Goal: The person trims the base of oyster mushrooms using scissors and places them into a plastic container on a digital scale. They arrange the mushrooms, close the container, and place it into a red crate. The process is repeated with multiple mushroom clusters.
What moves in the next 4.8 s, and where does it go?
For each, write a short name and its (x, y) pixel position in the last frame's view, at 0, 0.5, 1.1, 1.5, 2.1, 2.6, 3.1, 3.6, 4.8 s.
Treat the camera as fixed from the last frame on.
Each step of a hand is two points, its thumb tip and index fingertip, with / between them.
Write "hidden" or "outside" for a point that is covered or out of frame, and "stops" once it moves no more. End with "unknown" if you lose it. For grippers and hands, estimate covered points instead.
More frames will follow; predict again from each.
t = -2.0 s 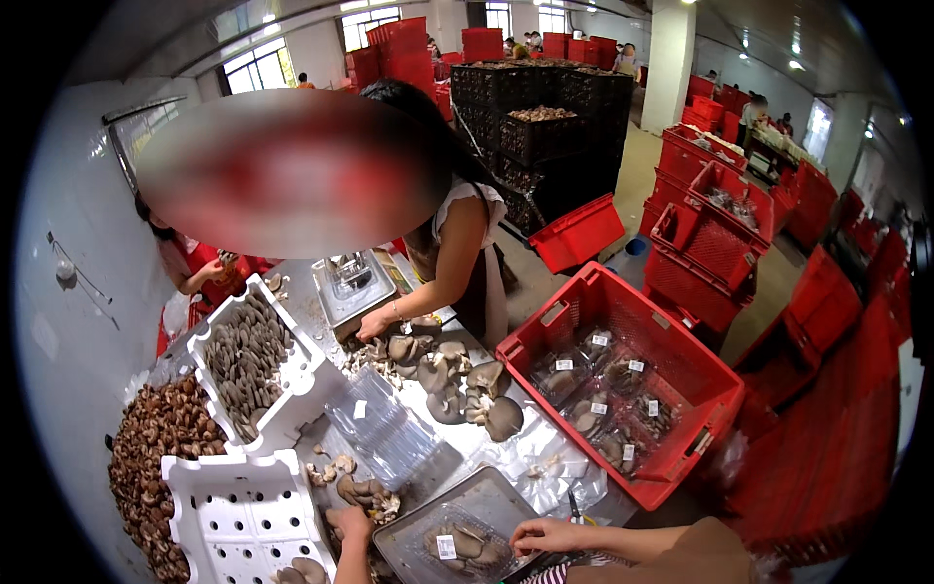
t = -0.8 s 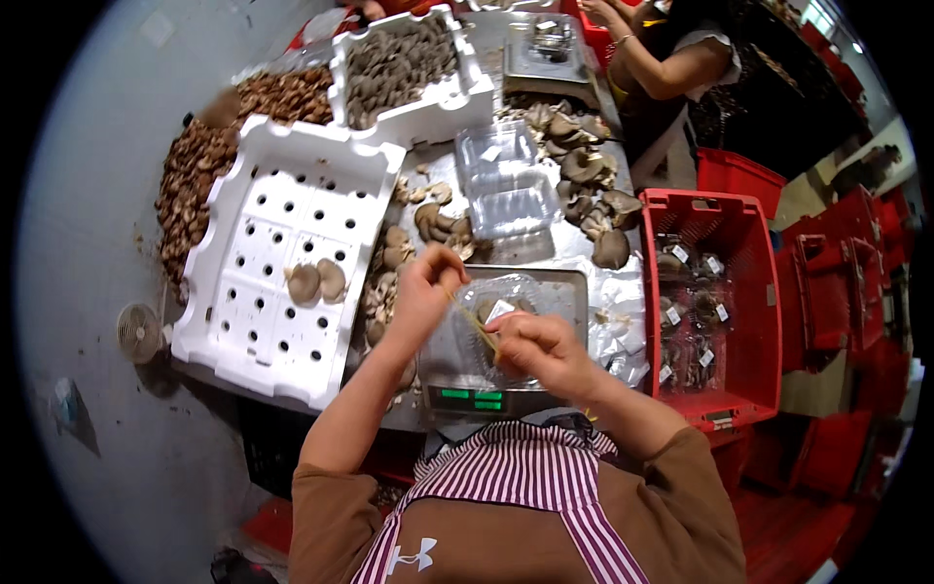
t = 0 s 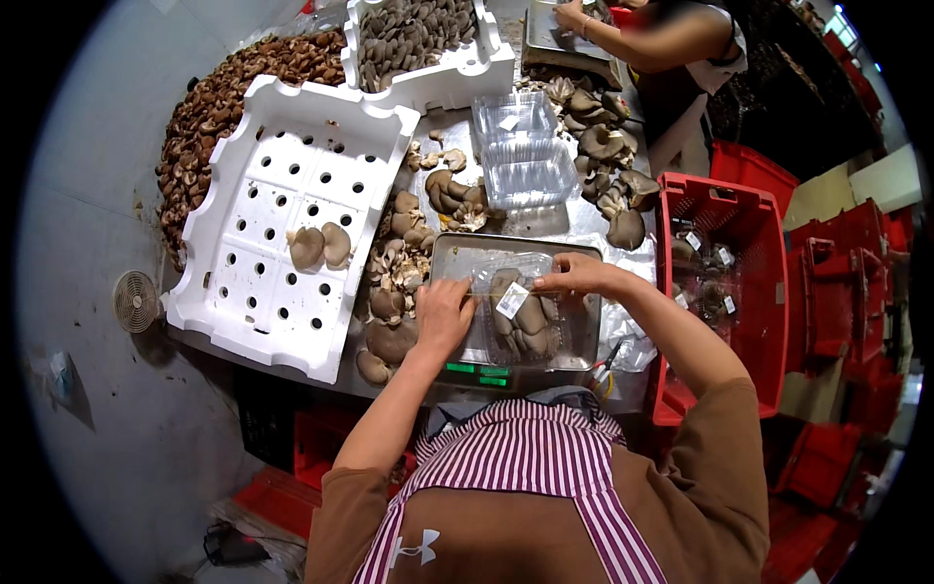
clear clamshell packed with mushrooms: (520, 312) (524, 370) (506, 319) (521, 264) (566, 93) (594, 98) (523, 51) (498, 40) (498, 34)
yellow rubber band: (504, 293) (523, 378) (506, 331) (522, 281) (559, 108) (590, 113) (520, 67) (498, 56) hidden
left hand: (475, 300)/(469, 283) (465, 369)/(470, 340) (466, 335)/(488, 318) (475, 282)/(490, 269) (464, 276)/(464, 260) (459, 296)/(462, 284) (451, 304)/(454, 295) (442, 315)/(446, 307) (446, 312)/(453, 300)
right hand: (537, 282)/(557, 282) (561, 370)/(560, 338) (579, 327)/(561, 307) (534, 318)/(567, 263) (577, 107)/(577, 113) (612, 106)/(604, 114) (546, 61)/(536, 68) (517, 48)/(516, 58) (553, 123)/(541, 126)

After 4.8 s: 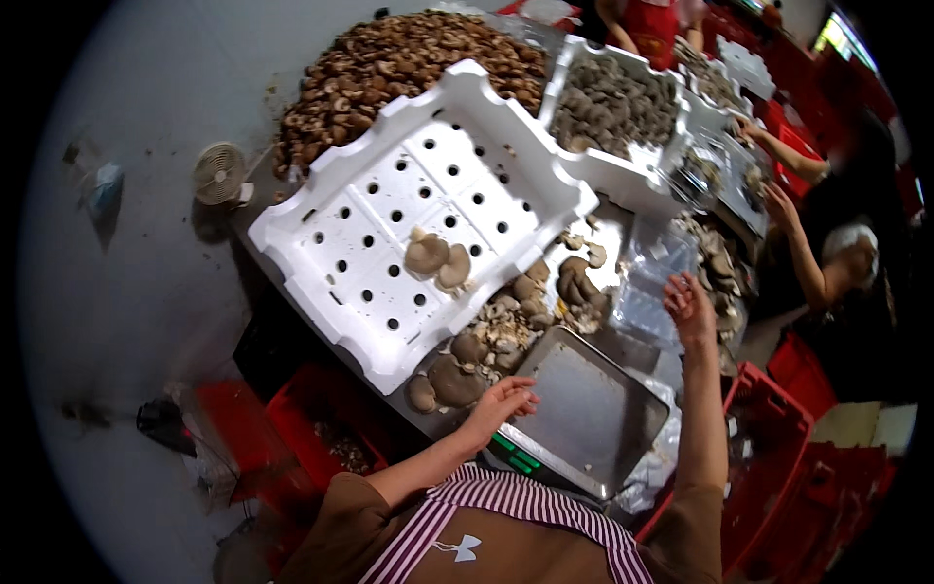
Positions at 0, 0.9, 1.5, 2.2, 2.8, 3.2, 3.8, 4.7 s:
open clear clamshell with white label: (652, 280) (652, 280) (659, 285) (657, 286) (676, 322) (602, 421) (593, 427) (594, 423)
left hand: (525, 392)/(533, 383) (435, 238)/(448, 227) (440, 255)/(454, 235) (483, 288)/(501, 269) (480, 308)/(500, 289) (458, 306)/(476, 287) (429, 322)/(414, 324) (476, 422)/(476, 422)
right hand: (696, 279)/(684, 273) (582, 430)/(579, 419) (651, 339)/(654, 327) (651, 342)/(652, 339) (682, 370)/(687, 368) (541, 489)/(548, 484) (506, 472)/(512, 470) (567, 490)/(565, 485)

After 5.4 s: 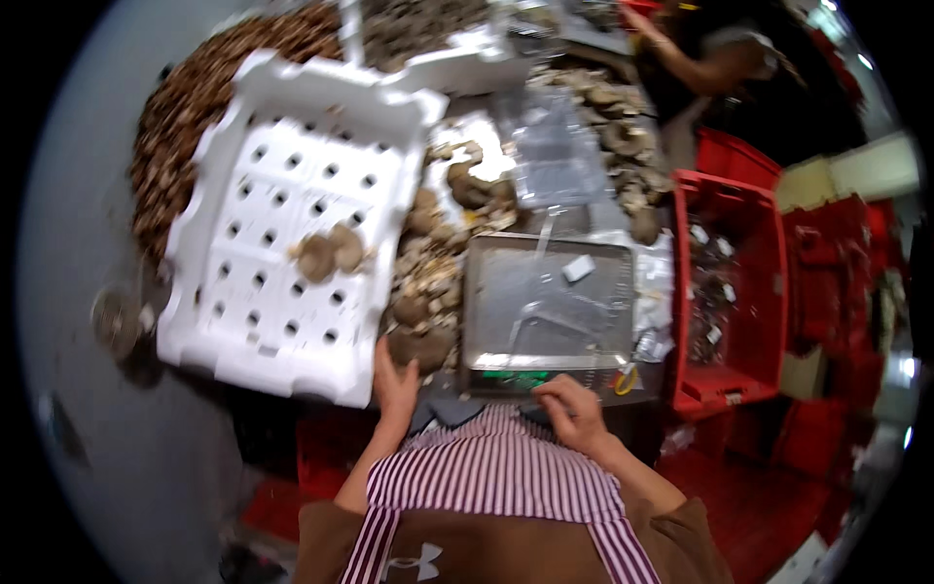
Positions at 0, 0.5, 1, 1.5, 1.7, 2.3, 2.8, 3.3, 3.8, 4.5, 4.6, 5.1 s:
large flat oyster mushroom: (420, 347) (428, 348) (429, 348) (433, 352) (434, 353) (453, 388) (521, 432) (571, 380) (564, 350) (568, 358) (572, 353) (570, 350)
left hand: (414, 362)/(384, 337) (414, 342)/(380, 312) (415, 340)/(383, 305) (423, 339)/(394, 309) (413, 347)/(388, 312) (429, 381)/(409, 321) (509, 408)/(523, 366) (512, 371)/(513, 332) (536, 349)/(548, 331) (533, 373)/(539, 346) (484, 384)/(481, 355) (407, 384)/(381, 370)
right hand: (546, 398)/(540, 391) (549, 406)/(545, 399) (548, 402)/(545, 395) (557, 400)/(550, 395) (554, 402)/(547, 397) (515, 410)/(520, 379) (537, 420)/(537, 390) (587, 395)/(594, 376) (579, 368)/(591, 348) (591, 374)/(585, 352) stops

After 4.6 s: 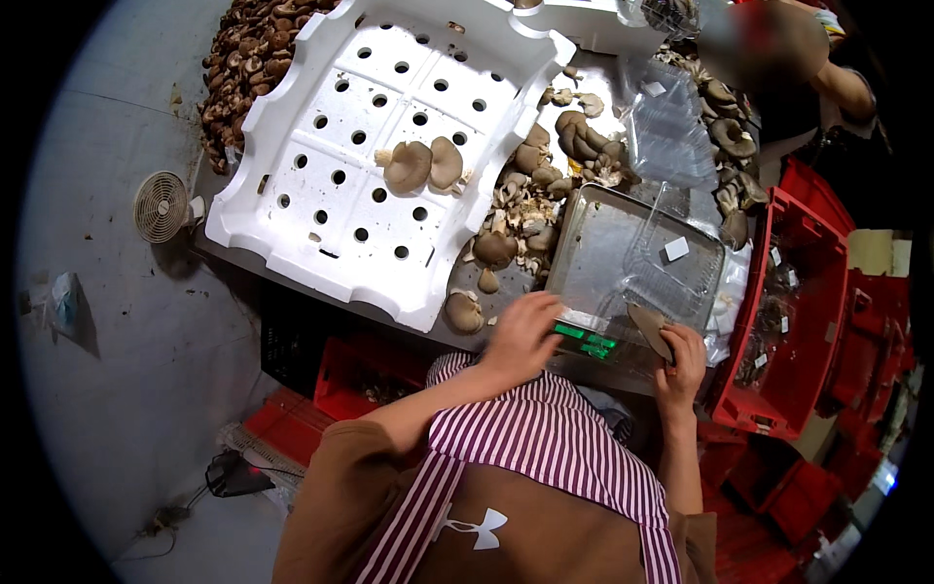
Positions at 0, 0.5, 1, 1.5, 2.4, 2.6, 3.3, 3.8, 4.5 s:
large flat oyster mushroom: (651, 330) (649, 325) (654, 314) (658, 306) (665, 311) (668, 310) (672, 302) stops
small pale oyster mushroom cluster: (464, 311) (462, 312) (471, 316) (587, 344) (633, 317) stops
layered grey oyster mushroom cluster: (581, 137) (581, 137) (581, 137) (581, 137) (581, 137) (581, 137) (581, 137) (579, 133) (573, 160)
left hand: (555, 338)/(562, 307) (463, 322)/(439, 302) (471, 317)/(456, 311) (573, 337)/(566, 319) (624, 332)/(600, 304) (622, 338)/(598, 308) (615, 334)/(620, 317) (574, 147)/(576, 131) (572, 172)/(580, 146)
right hand: (665, 356)/(667, 334) (663, 355)/(666, 328) (661, 338)/(668, 318) (664, 322)/(670, 304) (659, 333)/(673, 304) (662, 331)/(676, 301) (682, 322)/(696, 295) (700, 292)/(703, 272) (696, 291)/(698, 278)

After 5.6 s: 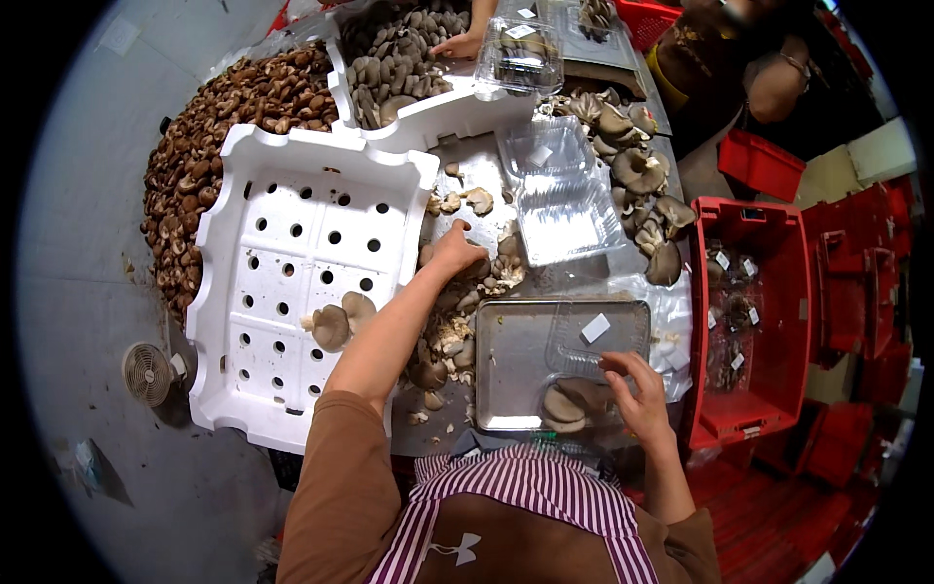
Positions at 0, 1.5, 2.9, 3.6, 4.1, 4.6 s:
layered grey oyster mushroom cluster: (470, 266) (427, 427) (431, 436) (420, 419) (433, 414) (427, 407)
left hand: (486, 252)/(465, 229) (418, 430)/(408, 404) (415, 433)/(415, 421) (429, 431)/(409, 400) (444, 422)/(426, 402) (439, 420)/(411, 400)
right hand: (613, 373)/(609, 357) (450, 430)/(432, 407) (444, 439)/(435, 415) (459, 413)/(458, 388) (461, 350)/(458, 341) (458, 364)/(446, 352)

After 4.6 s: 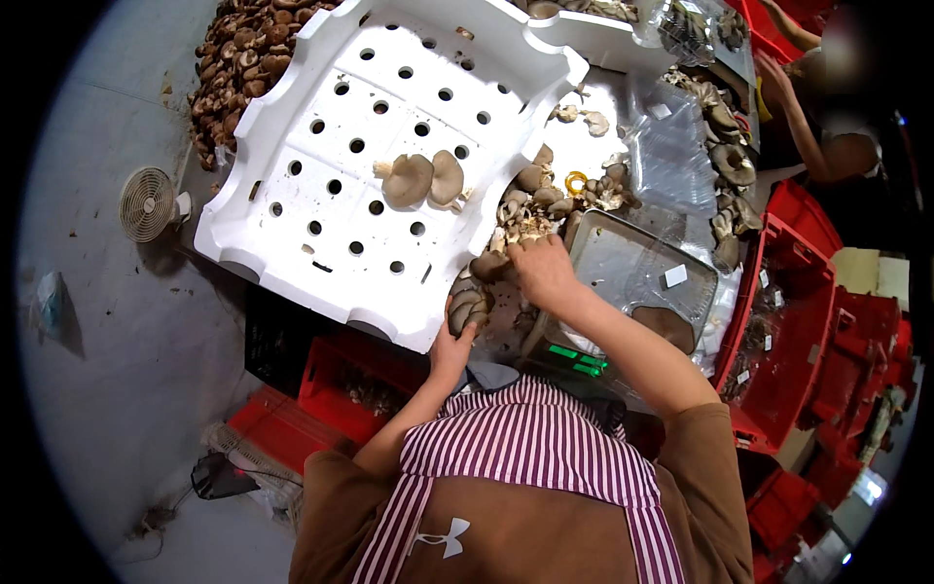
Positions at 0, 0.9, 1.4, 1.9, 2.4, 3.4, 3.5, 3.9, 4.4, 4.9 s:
layered grey oyster mushroom cluster: (467, 308) (472, 312) (474, 308) (477, 308) (484, 307) (560, 233) (559, 233) (556, 243) (521, 275) (484, 307)
ragged brown oyster mushroom cluster: (611, 187) (611, 187) (608, 188) (609, 142) (629, 154) (567, 219) (567, 218) (566, 226) (592, 184) (601, 160)
left hand: (473, 327)/(448, 297) (469, 337)/(444, 304) (470, 342)/(442, 312) (473, 335)/(447, 303) (473, 332)/(451, 297) (505, 217)/(535, 215) (505, 219)/(535, 217) (501, 226)/(533, 224) (486, 234)/(517, 245) (490, 291)/(510, 289)
right hand: (525, 269)/(516, 252) (616, 179)/(611, 172) (619, 176)/(611, 171) (616, 155)/(620, 149) (636, 184)/(641, 171) (590, 216)/(573, 211) (587, 215)/(570, 211) (575, 225)/(563, 219) (604, 182)/(595, 172) (619, 168)/(623, 158)

